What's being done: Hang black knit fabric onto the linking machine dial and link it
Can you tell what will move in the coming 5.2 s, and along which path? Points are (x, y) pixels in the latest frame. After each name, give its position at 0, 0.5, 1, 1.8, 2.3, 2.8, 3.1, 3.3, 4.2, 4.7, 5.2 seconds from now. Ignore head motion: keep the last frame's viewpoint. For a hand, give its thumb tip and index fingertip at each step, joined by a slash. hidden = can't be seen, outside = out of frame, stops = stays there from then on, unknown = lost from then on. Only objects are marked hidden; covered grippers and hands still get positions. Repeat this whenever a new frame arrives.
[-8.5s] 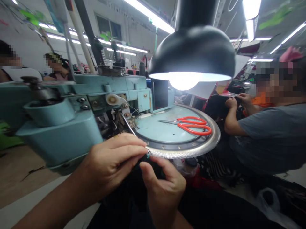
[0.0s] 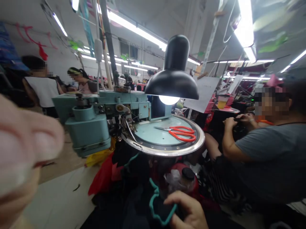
black knit fabric with teal edge: hidden hidden (180, 205) (160, 186) (157, 197) (151, 179) (150, 176) (149, 174) (149, 171) (146, 172) (145, 174)

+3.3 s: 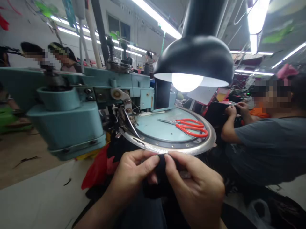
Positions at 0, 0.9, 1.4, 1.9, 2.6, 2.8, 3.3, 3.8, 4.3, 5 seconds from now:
black knit fabric with teal edge: (160, 178) (160, 174) (158, 178) (157, 180) (170, 197) (158, 184) (157, 181) (159, 179) (160, 179) (158, 179)
left hand: (160, 158)/(161, 160) (158, 154)/(159, 163) (156, 155)/(164, 154) (157, 152)/(162, 151) (158, 191)/(165, 195) (159, 164)/(159, 166) (161, 156)/(162, 157) (162, 154)/(161, 160) (158, 154)/(156, 161) (159, 158)/(166, 153)
right hand: (169, 158)/(165, 155) (169, 160)/(166, 167) (171, 163)/(167, 163) (172, 162)/(168, 161) (159, 202)/(159, 175) (168, 171)/(165, 167) (169, 159)/(165, 159) (171, 160)/(168, 162) (172, 158)/(171, 162) (174, 161)/(171, 160)

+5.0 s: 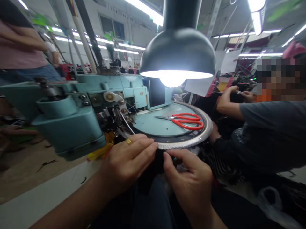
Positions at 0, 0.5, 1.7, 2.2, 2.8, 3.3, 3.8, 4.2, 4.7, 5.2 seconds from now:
black knit fabric with teal edge: (152, 172) (152, 170) (154, 170) (157, 168) (155, 166) (157, 165) (157, 165) (158, 165) (161, 169) (168, 170)
left hand: (153, 153)/(159, 148) (152, 151)/(158, 149) (151, 154)/(158, 149) (157, 154)/(162, 149) (163, 146)/(166, 148) (164, 142)/(167, 147) (165, 141)/(166, 146) (166, 141)/(168, 147) (168, 146)/(169, 146) (168, 155)/(173, 149)
right hand: (167, 155)/(165, 155) (165, 159)/(161, 157) (171, 153)/(168, 156) (176, 155)/(172, 160) (175, 155)/(171, 155) (178, 153)/(176, 162) (178, 150)/(176, 159) (179, 152)/(177, 162) (179, 149)/(175, 158) (180, 148)/(176, 157)

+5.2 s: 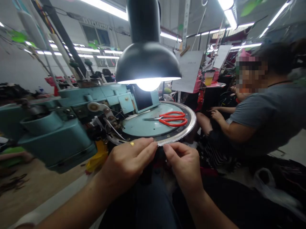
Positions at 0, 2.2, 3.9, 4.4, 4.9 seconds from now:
black knit fabric with teal edge: (154, 167) (148, 179) (159, 218) (160, 209) (156, 214)
left hand: (153, 153)/(157, 147) (146, 165)/(146, 163) unknown

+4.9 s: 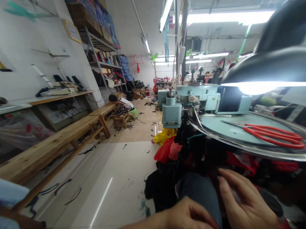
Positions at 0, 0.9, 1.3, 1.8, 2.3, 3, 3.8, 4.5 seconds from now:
black knit fabric with teal edge: (214, 184) (210, 149) (223, 150) (213, 147) (218, 149) (222, 149) (225, 151) (226, 152)
left hand: (214, 219)/(219, 221) (210, 136)/(212, 136) (215, 143)/(221, 144) (211, 133)/(220, 133) (217, 135)/(224, 134) (222, 137)/(228, 136) (226, 139)/(233, 138) (226, 139)/(234, 139)
right hand: (225, 179)/(221, 172) (221, 152)/(218, 143) (218, 146)/(223, 139) (223, 144)/(222, 138) (230, 144)/(228, 143) (234, 144)/(230, 144) (240, 145)/(235, 147) (239, 145)/(234, 147)

